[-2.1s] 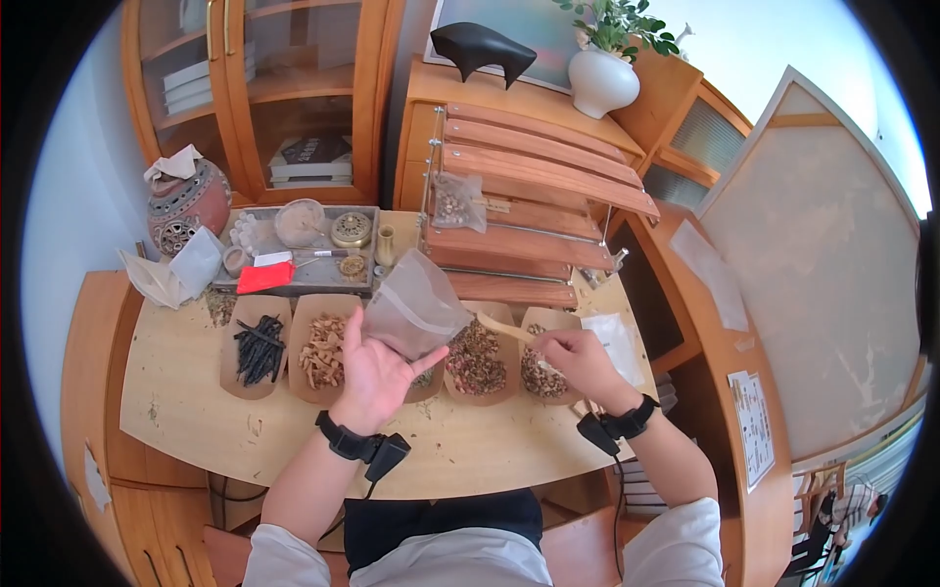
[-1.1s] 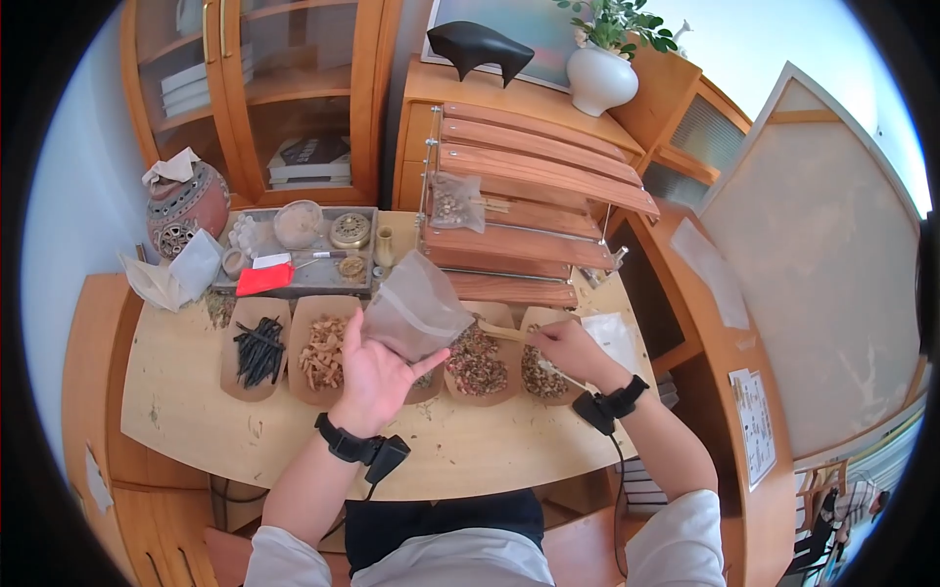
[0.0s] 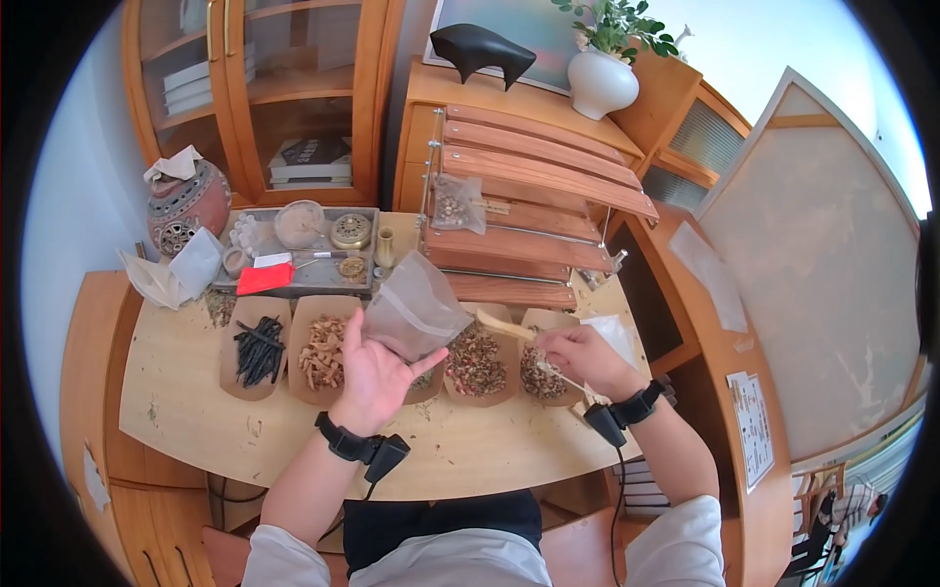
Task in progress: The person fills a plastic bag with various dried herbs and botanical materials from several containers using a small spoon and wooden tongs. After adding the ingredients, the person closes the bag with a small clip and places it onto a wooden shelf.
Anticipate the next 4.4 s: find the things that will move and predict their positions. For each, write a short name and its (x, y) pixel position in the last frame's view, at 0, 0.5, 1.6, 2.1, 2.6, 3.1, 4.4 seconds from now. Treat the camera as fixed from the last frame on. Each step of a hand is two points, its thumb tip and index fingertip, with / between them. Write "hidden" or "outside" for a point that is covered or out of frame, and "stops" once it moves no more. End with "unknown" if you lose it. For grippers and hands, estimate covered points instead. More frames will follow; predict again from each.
wooden tongs: (517, 332) (502, 316) (506, 356) (501, 353) (512, 319) (522, 331) (514, 338)
right hand: (541, 340)/(529, 349) (535, 332)/(530, 324) (529, 363)/(528, 363) (520, 365)/(519, 355) (537, 341)/(537, 329) (549, 347)/(550, 341) (540, 347)/(531, 353)

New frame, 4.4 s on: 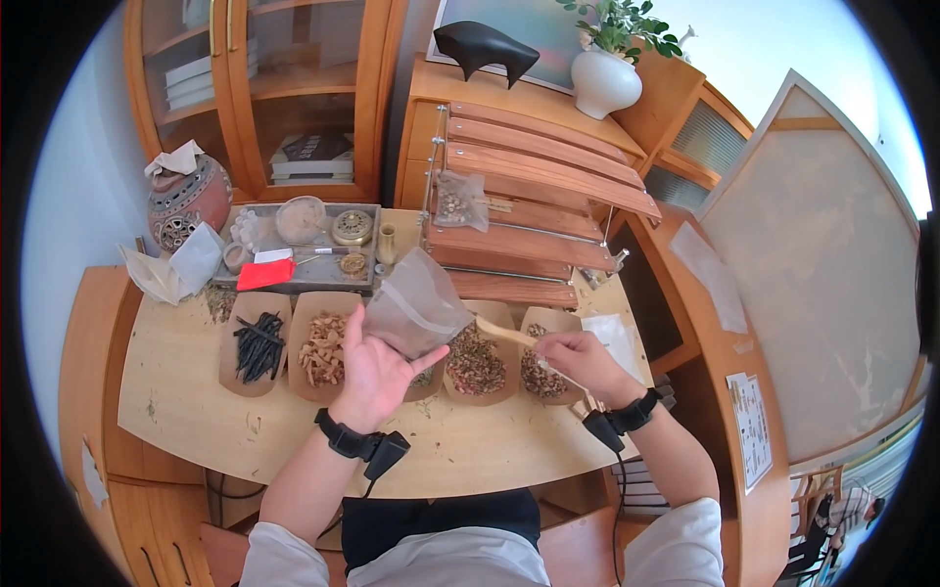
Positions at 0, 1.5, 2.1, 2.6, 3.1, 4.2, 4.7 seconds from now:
translucent plastic zip bag: (416, 304) (371, 329) (386, 293) (400, 293) (406, 305) (411, 305) (415, 306)
wooden tongs: (515, 336) (514, 391) (485, 361) (494, 336) (516, 341) (538, 367) (502, 362)
left hand: (360, 302)/(409, 297) (328, 340)/(377, 315) (334, 304)/(387, 280) (358, 298)/(405, 282) (355, 306)/(405, 291) stops
right hand: (542, 346)/(532, 352) (539, 396)/(538, 389) (507, 367)/(508, 363) (512, 340)/(510, 333) (539, 342)/(538, 339) (557, 371)/(562, 377) (521, 366)/(528, 374)

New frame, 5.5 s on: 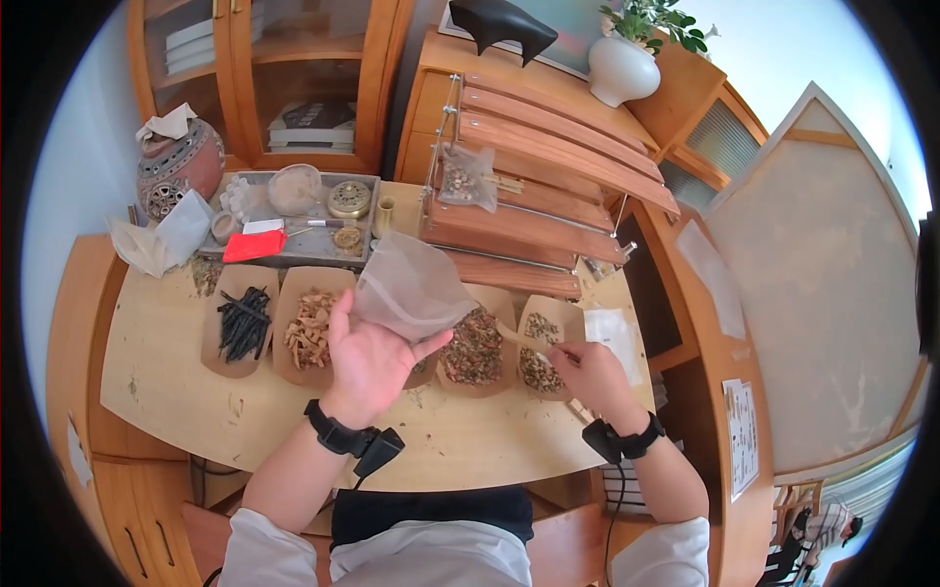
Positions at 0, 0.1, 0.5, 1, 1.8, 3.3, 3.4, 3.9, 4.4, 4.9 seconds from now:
wooden tongs: (533, 343) (527, 344) (504, 347) (514, 340) (544, 302) (537, 306) (531, 314) (559, 352) (616, 352) (633, 350)
right hand: (551, 355)/(554, 359) (541, 354)/(546, 359) (510, 359)/(514, 355) (532, 353)/(520, 360) (560, 327)/(554, 325) (542, 325)/(533, 321) (534, 328)/(529, 320) (550, 371)/(551, 359) (593, 376)/(597, 361) (607, 383)/(613, 363)

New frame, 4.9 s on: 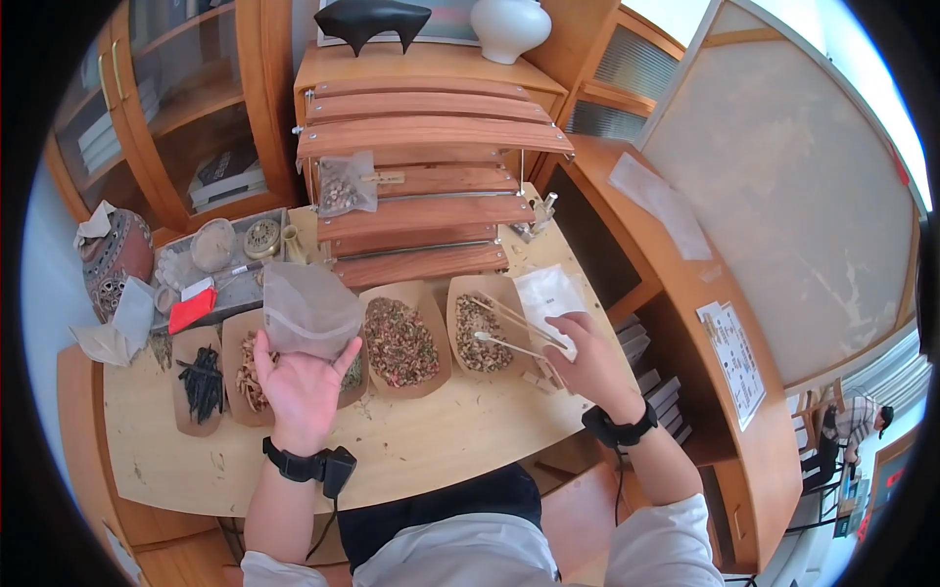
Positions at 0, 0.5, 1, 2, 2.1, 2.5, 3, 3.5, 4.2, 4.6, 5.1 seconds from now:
translucent plastic zip bag: (306, 309) (309, 310) (305, 308) (306, 306) (307, 308) (311, 308) (309, 309) (311, 307) (318, 311) (319, 311) (335, 317)
wooden tongs: (520, 320) (490, 326) (490, 326) (490, 326) (490, 326) (490, 326) (490, 326) (490, 326) hidden hidden hidden
small long-handled spoon: (513, 346) (514, 346) (442, 348) (399, 349) (414, 336) (413, 341) (426, 323) (420, 344) (440, 310) (425, 330) (447, 289)
right hand: (550, 349)/(551, 327) (548, 364)/(548, 356) (487, 357)/(490, 361) (411, 346)/(409, 338) (427, 334)/(426, 327) (413, 347)/(408, 341) (442, 320)/(434, 318) (434, 360)/(425, 345) (461, 300)/(459, 310) (447, 314)/(448, 333) (481, 276)/(474, 295)

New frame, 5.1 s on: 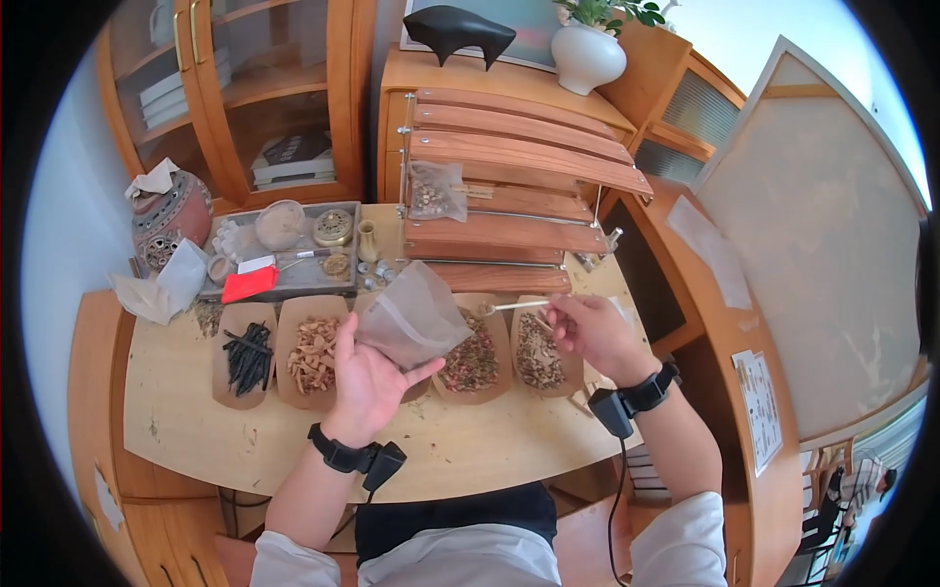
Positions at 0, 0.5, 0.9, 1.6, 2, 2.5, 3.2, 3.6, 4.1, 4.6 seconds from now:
translucent plastic zip bag: (413, 316) (413, 313) (413, 311) (409, 326) (414, 331) (433, 337) (446, 347) (431, 327) (407, 315) (407, 326)
small long-handled spoon: (523, 305) (516, 301) (494, 329) (502, 334) (523, 303) (493, 314) (490, 320) (478, 332) (472, 353) (484, 333)
right hand: (557, 297)/(547, 314) (551, 294)/(540, 310) (521, 320)/(515, 331) (528, 327)/(523, 340) (559, 297)/(550, 310) (529, 307)/(521, 319) (526, 318)/(516, 326) (526, 329)/(513, 330) (501, 348)/(501, 345) (513, 324)/(510, 322)

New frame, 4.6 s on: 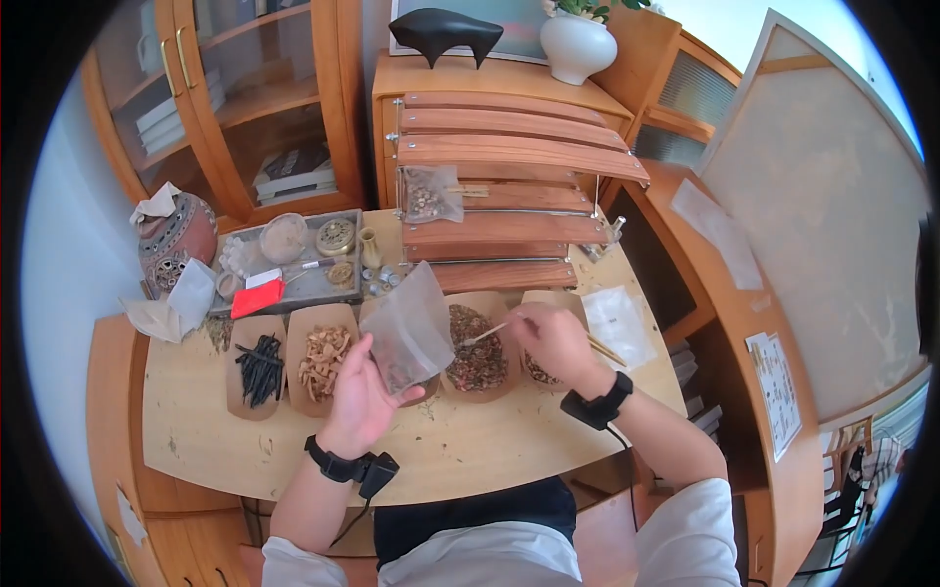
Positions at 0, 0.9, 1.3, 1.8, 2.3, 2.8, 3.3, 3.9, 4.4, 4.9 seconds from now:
small long-handled spoon: (488, 332) (508, 316) (488, 306) (501, 344) (513, 316) (513, 303) (498, 348) (495, 302) (520, 337) (502, 349)
right hand: (516, 321)/(513, 319) (541, 306)/(535, 321) (534, 291)/(525, 305) (526, 329)/(523, 343) (543, 306)/(538, 323) (551, 294)/(540, 306) (524, 335)/(519, 350) (533, 289)/(526, 306) (547, 323)/(543, 332) (532, 336)/(527, 349)

